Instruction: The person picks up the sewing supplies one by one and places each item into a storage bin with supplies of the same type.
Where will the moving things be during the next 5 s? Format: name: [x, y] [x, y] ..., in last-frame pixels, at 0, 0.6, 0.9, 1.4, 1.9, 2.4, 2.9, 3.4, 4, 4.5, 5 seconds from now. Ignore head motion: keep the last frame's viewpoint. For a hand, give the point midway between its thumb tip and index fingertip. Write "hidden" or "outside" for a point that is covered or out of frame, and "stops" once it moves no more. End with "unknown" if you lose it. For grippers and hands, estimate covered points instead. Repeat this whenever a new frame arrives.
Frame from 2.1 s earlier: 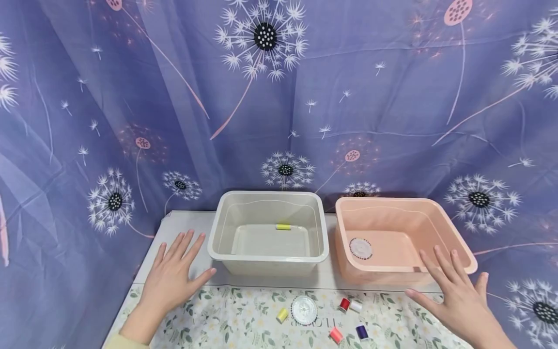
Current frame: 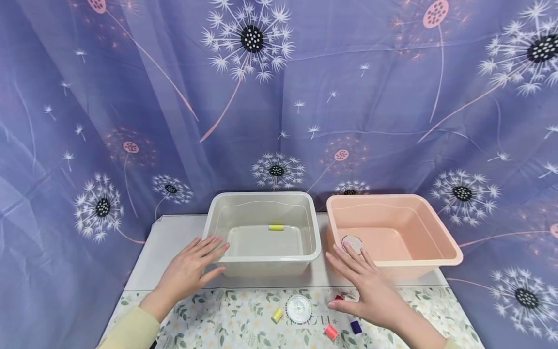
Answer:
right hand: [330, 280] [318, 295] [311, 301] [297, 311] [286, 314] [280, 316] [277, 317] [277, 319] stops

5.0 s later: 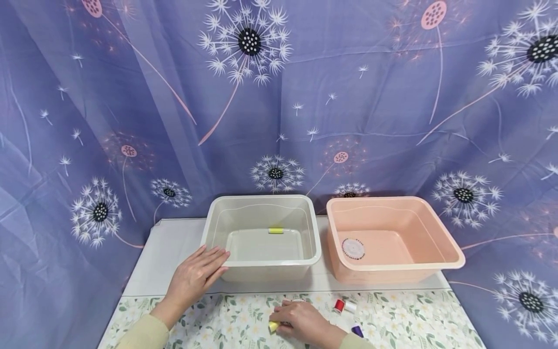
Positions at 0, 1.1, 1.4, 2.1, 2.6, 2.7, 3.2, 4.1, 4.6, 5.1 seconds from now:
short pale yellow thread spool: [274, 327] [275, 317] [274, 316] [274, 311] [272, 307] [272, 304] [271, 294] [273, 255] [269, 241] [262, 234]
right hand: [275, 327] [276, 318] [276, 317] [275, 311] [274, 308] [273, 305] [272, 293] [275, 256] [270, 243] [264, 236]

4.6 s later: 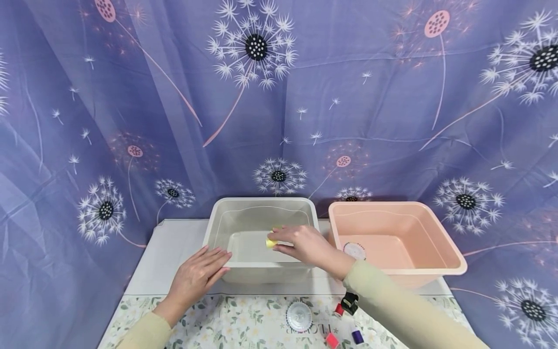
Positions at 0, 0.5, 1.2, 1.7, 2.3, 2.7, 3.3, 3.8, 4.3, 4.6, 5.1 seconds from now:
short pale yellow thread spool: [271, 242] [264, 235] [257, 227] [251, 222] [252, 223] [252, 222] [261, 244] stops
right hand: [273, 244] [267, 237] [260, 228] [255, 223] [255, 224] [254, 223] [257, 221] [262, 222] [266, 221] [272, 219] [278, 219]

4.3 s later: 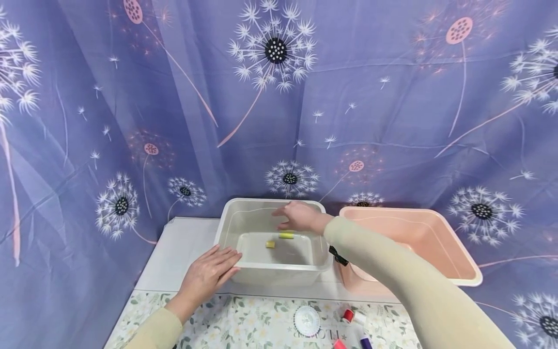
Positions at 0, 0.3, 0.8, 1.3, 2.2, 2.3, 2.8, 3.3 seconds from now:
right hand: [277, 223] [283, 221] [289, 221] [294, 228] [309, 252] [312, 254] [319, 271] [318, 290]

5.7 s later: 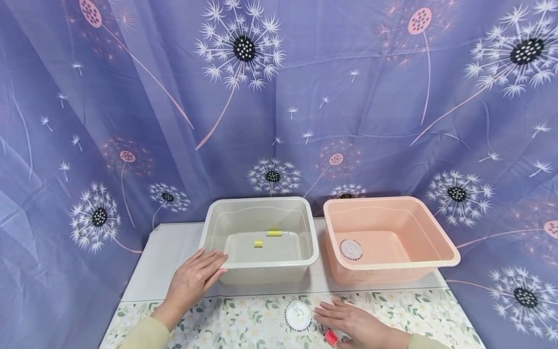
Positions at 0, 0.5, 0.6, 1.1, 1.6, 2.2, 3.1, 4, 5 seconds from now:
coral pink thread spool: [331, 337] [331, 337] [331, 337] [331, 337] [331, 340] [330, 339] [325, 330] [311, 315] [302, 296]
right hand: [327, 333] [326, 335] [326, 336] [327, 335] [327, 338] [325, 338] [321, 328] [307, 313] [298, 293]

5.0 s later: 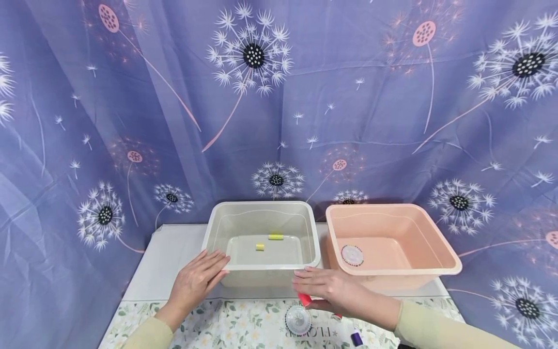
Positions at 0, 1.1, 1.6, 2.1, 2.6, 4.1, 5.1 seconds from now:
coral pink thread spool: [304, 299] [298, 264] [295, 250] [288, 236] [281, 227] [274, 218] [257, 222]
right hand: [300, 296] [296, 263] [292, 249] [286, 237] [280, 227] [274, 221] [258, 225]

